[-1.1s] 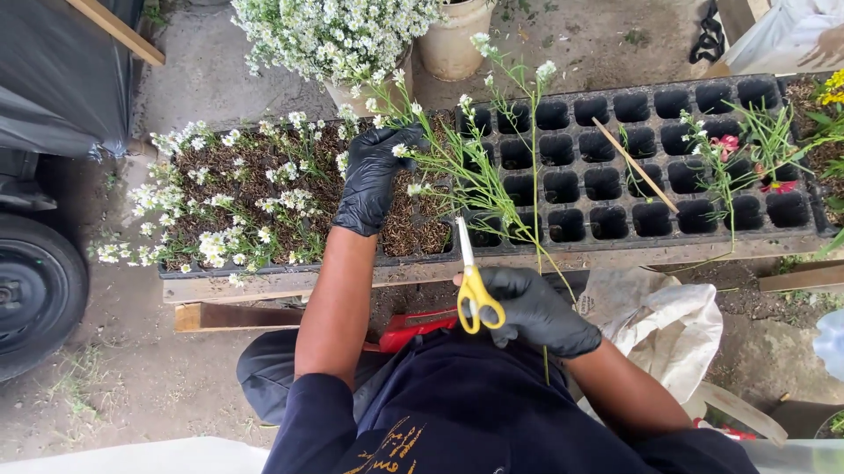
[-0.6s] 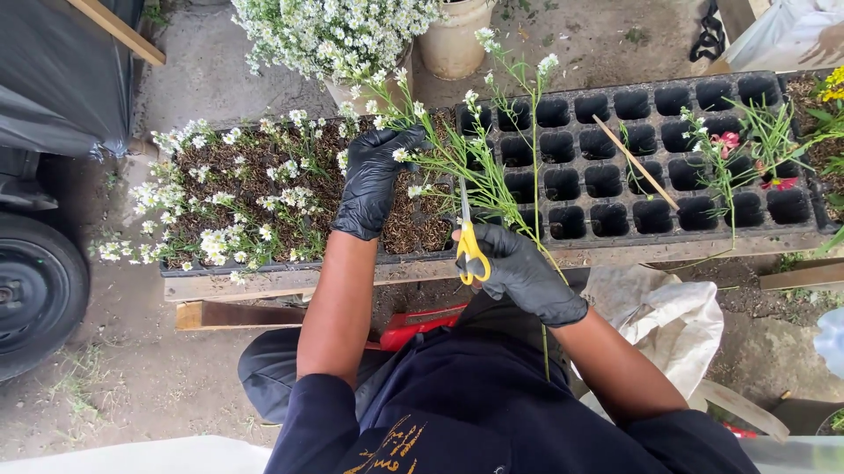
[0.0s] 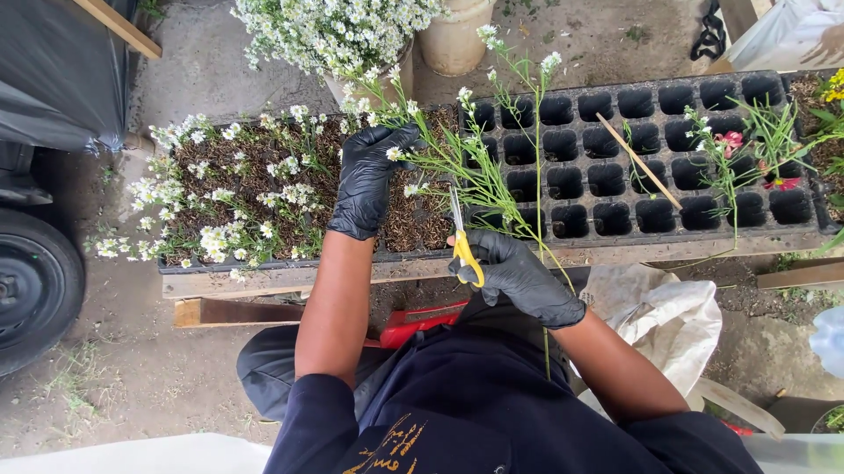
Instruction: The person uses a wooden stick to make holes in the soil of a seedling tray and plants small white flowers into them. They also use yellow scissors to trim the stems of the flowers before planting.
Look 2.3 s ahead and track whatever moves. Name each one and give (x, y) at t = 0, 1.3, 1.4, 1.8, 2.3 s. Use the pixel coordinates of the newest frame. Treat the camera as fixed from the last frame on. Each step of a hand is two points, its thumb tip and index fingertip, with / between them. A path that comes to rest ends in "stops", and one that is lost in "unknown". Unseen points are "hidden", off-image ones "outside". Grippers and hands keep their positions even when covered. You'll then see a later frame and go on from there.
yellow-handled scissors: (462, 242) (477, 210) (477, 210) (476, 230) (483, 224)
right hand: (458, 273)/(455, 242) (474, 233)/(475, 210) (474, 232)/(474, 209) (465, 253)/(465, 231) (477, 246)/(475, 224)

